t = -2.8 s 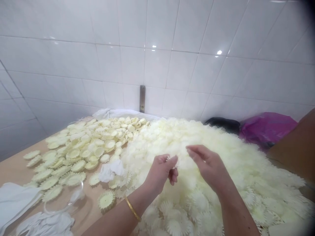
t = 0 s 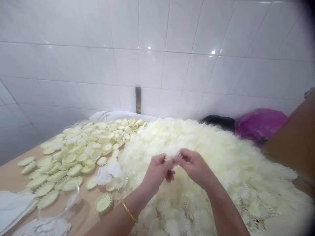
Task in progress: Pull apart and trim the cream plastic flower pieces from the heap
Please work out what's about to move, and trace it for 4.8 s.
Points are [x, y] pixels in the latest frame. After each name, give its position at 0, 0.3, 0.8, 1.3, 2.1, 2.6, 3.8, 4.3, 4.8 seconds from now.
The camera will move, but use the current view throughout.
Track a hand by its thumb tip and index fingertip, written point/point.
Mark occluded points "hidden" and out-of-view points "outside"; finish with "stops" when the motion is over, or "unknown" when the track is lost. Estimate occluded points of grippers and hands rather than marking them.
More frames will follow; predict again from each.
stack of cream flower pieces: [171, 161] [174, 165] [174, 169] [169, 165] [171, 161] [173, 166] [171, 160] [171, 164] [169, 163]
left hand: [177, 158]/[172, 166] [179, 158]/[173, 171] [183, 164]/[178, 173] [176, 156]/[169, 169] [177, 162]/[173, 170] [178, 160]/[176, 172] [177, 159]/[175, 166] [176, 159]/[171, 169] [174, 157]/[167, 168]
right hand: [174, 156]/[179, 165] [179, 149]/[185, 161] [198, 146]/[196, 142] [173, 164]/[177, 167] [174, 157]/[180, 165] [196, 144]/[196, 144] [177, 156]/[182, 165] [193, 147]/[193, 155] [186, 152]/[184, 155]

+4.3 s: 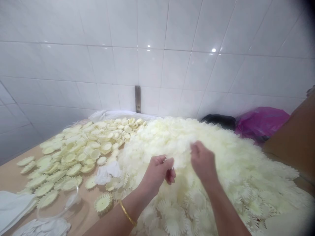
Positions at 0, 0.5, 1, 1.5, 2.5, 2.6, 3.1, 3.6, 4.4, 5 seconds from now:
left hand: [175, 158]/[171, 169] [173, 156]/[167, 168] [173, 156]/[170, 166] [177, 160]/[172, 169] [176, 159]/[174, 168] [178, 162]/[174, 171] [179, 162]/[176, 169] [179, 162]/[178, 172] [176, 158]/[170, 169] [176, 157]/[172, 170]
right hand: [193, 146]/[193, 154] [186, 151]/[184, 154] [174, 159]/[175, 167] [195, 146]/[197, 149] [179, 158]/[178, 166] [187, 155]/[185, 162] [177, 159]/[179, 161] [186, 153]/[184, 159] [177, 162]/[176, 167] [177, 163]/[176, 173]

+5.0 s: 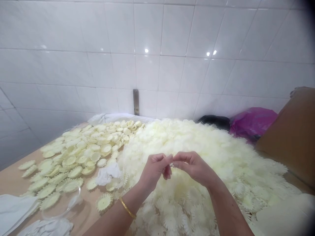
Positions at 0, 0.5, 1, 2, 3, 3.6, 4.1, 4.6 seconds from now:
left hand: [172, 156]/[169, 168] [174, 159]/[173, 170] [171, 157]/[169, 165] [171, 157]/[167, 165] [174, 159]/[171, 163] [173, 158]/[169, 162] [167, 154]/[162, 164] [166, 153]/[166, 166]
right hand: [174, 161]/[173, 171] [186, 155]/[184, 160] [186, 149]/[188, 154] [173, 160]/[171, 168] [173, 153]/[176, 161] [174, 155]/[173, 162] [171, 156]/[170, 160] [168, 160]/[168, 170]

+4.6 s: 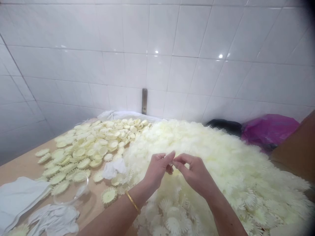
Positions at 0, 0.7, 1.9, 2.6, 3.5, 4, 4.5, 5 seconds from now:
left hand: [174, 153]/[173, 166] [178, 157]/[177, 167] [176, 156]/[172, 164] [177, 156]/[170, 165] [172, 151]/[170, 160] [176, 157]/[171, 160] [177, 155]/[172, 163] [179, 155]/[181, 167]
right hand: [176, 160]/[174, 170] [203, 152]/[200, 157] [183, 156]/[182, 162] [178, 161]/[175, 167] [199, 153]/[198, 157] [194, 150]/[197, 154] [183, 156]/[182, 158] [184, 161]/[182, 169]

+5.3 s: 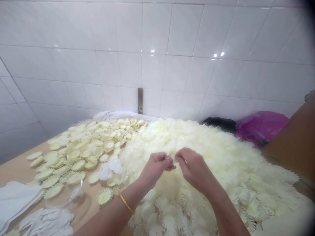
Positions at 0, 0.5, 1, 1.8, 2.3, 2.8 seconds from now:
stack of cream flower pieces: [172, 161] [171, 159] [173, 160] [167, 155] [173, 160] [167, 155]
left hand: [177, 161]/[172, 165] [174, 156]/[172, 164] [178, 160]/[173, 167] [168, 152]/[166, 160] [175, 157]/[175, 164] [170, 155]/[168, 162]
right hand: [181, 158]/[178, 163] [177, 159]/[174, 165] [180, 161]/[177, 169] [192, 148]/[189, 154] [180, 157]/[175, 162] [204, 148]/[201, 151]

